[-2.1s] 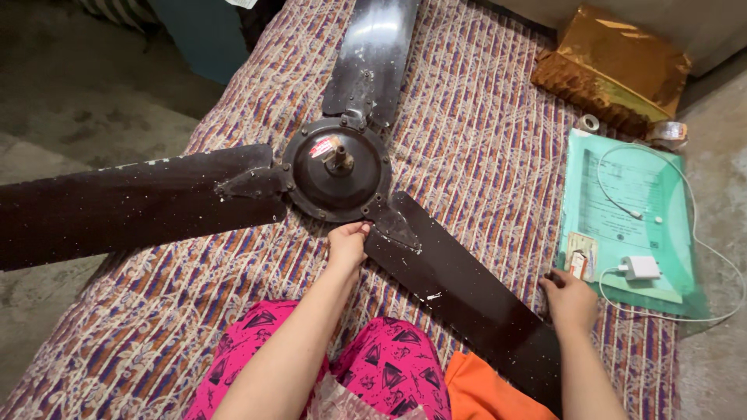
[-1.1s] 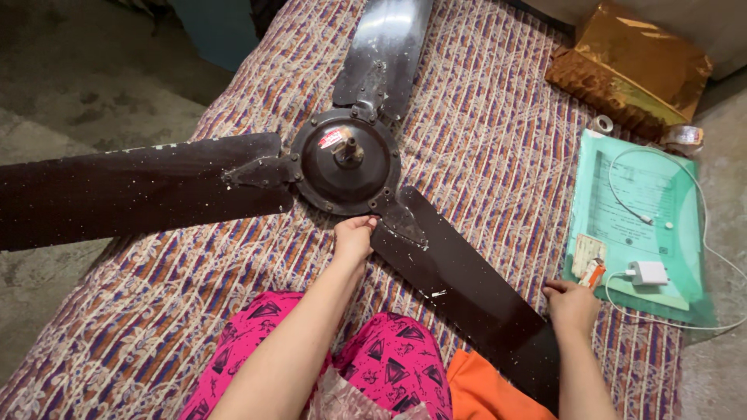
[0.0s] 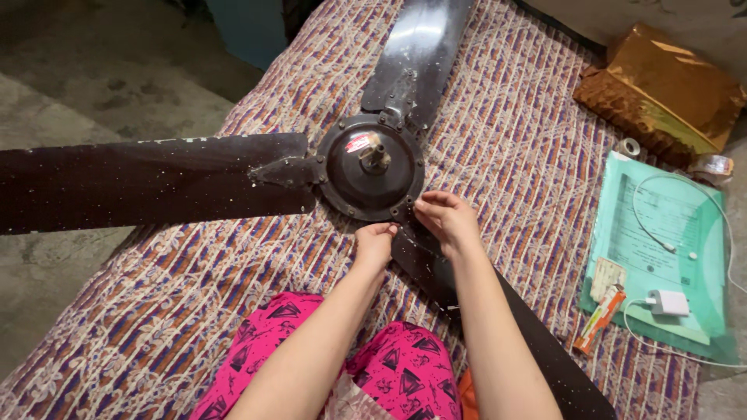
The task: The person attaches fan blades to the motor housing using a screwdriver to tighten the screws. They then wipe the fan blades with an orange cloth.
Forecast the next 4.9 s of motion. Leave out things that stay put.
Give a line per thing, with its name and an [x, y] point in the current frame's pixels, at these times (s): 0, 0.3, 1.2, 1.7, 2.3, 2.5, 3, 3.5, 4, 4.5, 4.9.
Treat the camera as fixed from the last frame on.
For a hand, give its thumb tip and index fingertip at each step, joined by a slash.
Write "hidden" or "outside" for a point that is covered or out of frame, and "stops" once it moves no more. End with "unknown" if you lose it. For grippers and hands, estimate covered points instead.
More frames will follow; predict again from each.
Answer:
right hand: [424, 205]/[427, 197] [418, 202]/[421, 195] [411, 201]/[412, 197] [403, 194]/[413, 202] [408, 195]/[416, 203] [411, 203]/[413, 195] [404, 200]/[410, 195] [415, 208]/[412, 199] [412, 195]/[415, 190] [409, 204]/[411, 200] [406, 196]/[416, 201]

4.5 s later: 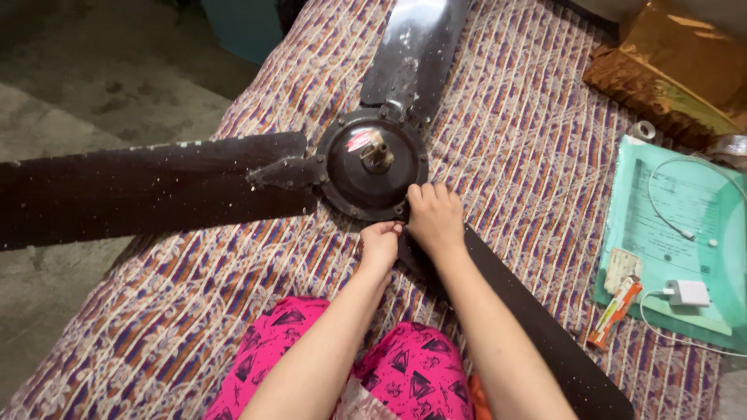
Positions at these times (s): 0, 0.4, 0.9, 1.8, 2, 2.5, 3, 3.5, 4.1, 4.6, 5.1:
left hand: [398, 227]/[405, 226] [399, 226]/[406, 226] [391, 235]/[397, 226] [386, 229]/[394, 213] [388, 227]/[395, 212] [410, 259]/[419, 244] [406, 265]/[405, 260] [406, 267]/[409, 263] [410, 270]/[408, 277] [410, 272]/[409, 276] [408, 262]/[406, 268]
right hand: [414, 204]/[416, 199] [411, 195]/[421, 201] [435, 214]/[440, 219] [579, 328]/[587, 323] [576, 319]/[580, 319] [415, 266]/[412, 254] [415, 282]/[416, 268] [420, 285]/[417, 270] [419, 279]/[419, 264] [421, 279]/[422, 264] [424, 274]/[419, 265]

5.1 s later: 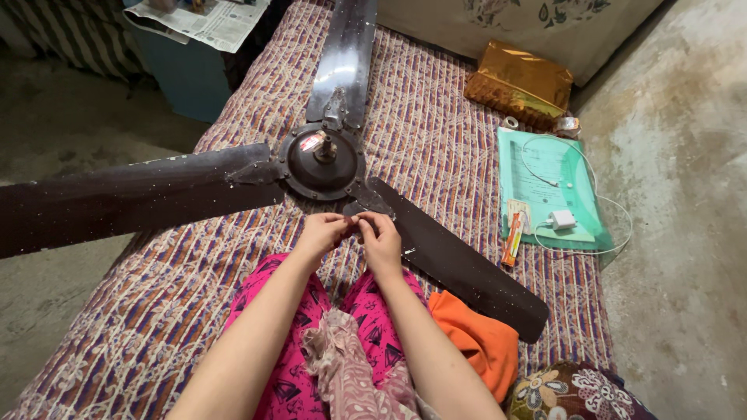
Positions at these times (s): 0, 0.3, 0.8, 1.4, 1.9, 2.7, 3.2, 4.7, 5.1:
small metal screw: [356, 218] [372, 217] [365, 221] [358, 223] [363, 217] stops
left hand: [352, 218]/[352, 225] [344, 226]/[337, 227] [351, 221]/[348, 224] [354, 223]/[347, 218] [332, 223]/[326, 216] [346, 217]/[349, 218] [350, 218]/[352, 210] [355, 212]/[358, 210] [360, 221]/[361, 209]

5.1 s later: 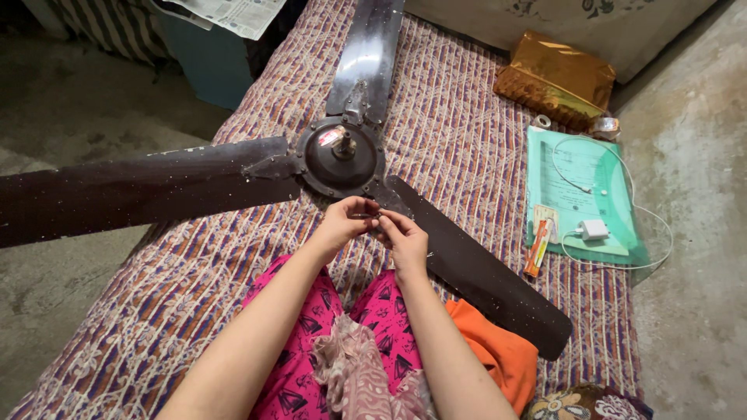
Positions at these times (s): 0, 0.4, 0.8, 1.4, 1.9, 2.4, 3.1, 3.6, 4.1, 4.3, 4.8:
small metal screw: [377, 215] [375, 214] [373, 215] [376, 216] [371, 219] [372, 217] [370, 214] [372, 190] [356, 186] stops
left hand: [374, 221]/[376, 209] [369, 215]/[371, 206] [376, 215]/[367, 220] [371, 214]/[373, 209] [367, 218]/[365, 204] [369, 208]/[366, 210] [366, 218]/[357, 200] [356, 203]/[354, 204] [354, 194]/[356, 200] [354, 194]/[356, 201] [354, 205]/[357, 203]
right hand: [385, 219]/[382, 213] [383, 221]/[382, 212] [380, 223]/[379, 214] [382, 223]/[383, 215] [376, 226]/[375, 218] [379, 222]/[378, 217] [375, 218]/[373, 212] [374, 194]/[374, 188] [364, 189]/[359, 184] [366, 189]/[358, 184] [361, 186]/[362, 179]

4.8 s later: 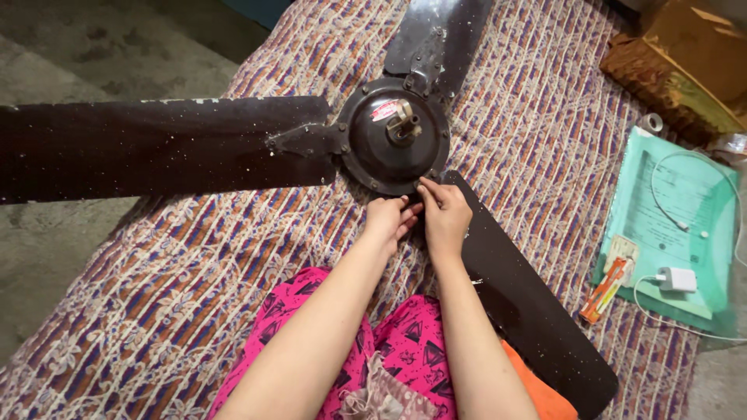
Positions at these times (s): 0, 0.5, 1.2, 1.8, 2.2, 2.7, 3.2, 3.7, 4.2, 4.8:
clear-handled screwdriver: hidden hidden hidden outside [573, 318] [480, 191] [471, 194] [486, 212] [488, 219] [486, 218]
small metal screw: [419, 183] [421, 183] [423, 182] [422, 187] [418, 185] [421, 184] [419, 186] [423, 187] [429, 185] [435, 183]
left hand: [405, 197]/[408, 196] [411, 192]/[408, 206] [420, 181]/[416, 179] [422, 185]/[418, 181] [418, 184]/[413, 181] [419, 183]/[416, 179] [417, 186]/[416, 181] [425, 187]/[417, 183] [419, 191]/[420, 193] [413, 189]/[431, 186]
right hand: [422, 188]/[426, 178] [423, 189]/[425, 176] [429, 204]/[437, 181] outside [572, 328]/[565, 315] [484, 186]/[488, 182] [476, 188]/[484, 183] [503, 211]/[506, 206] [501, 220]/[505, 216] [498, 220]/[503, 217]

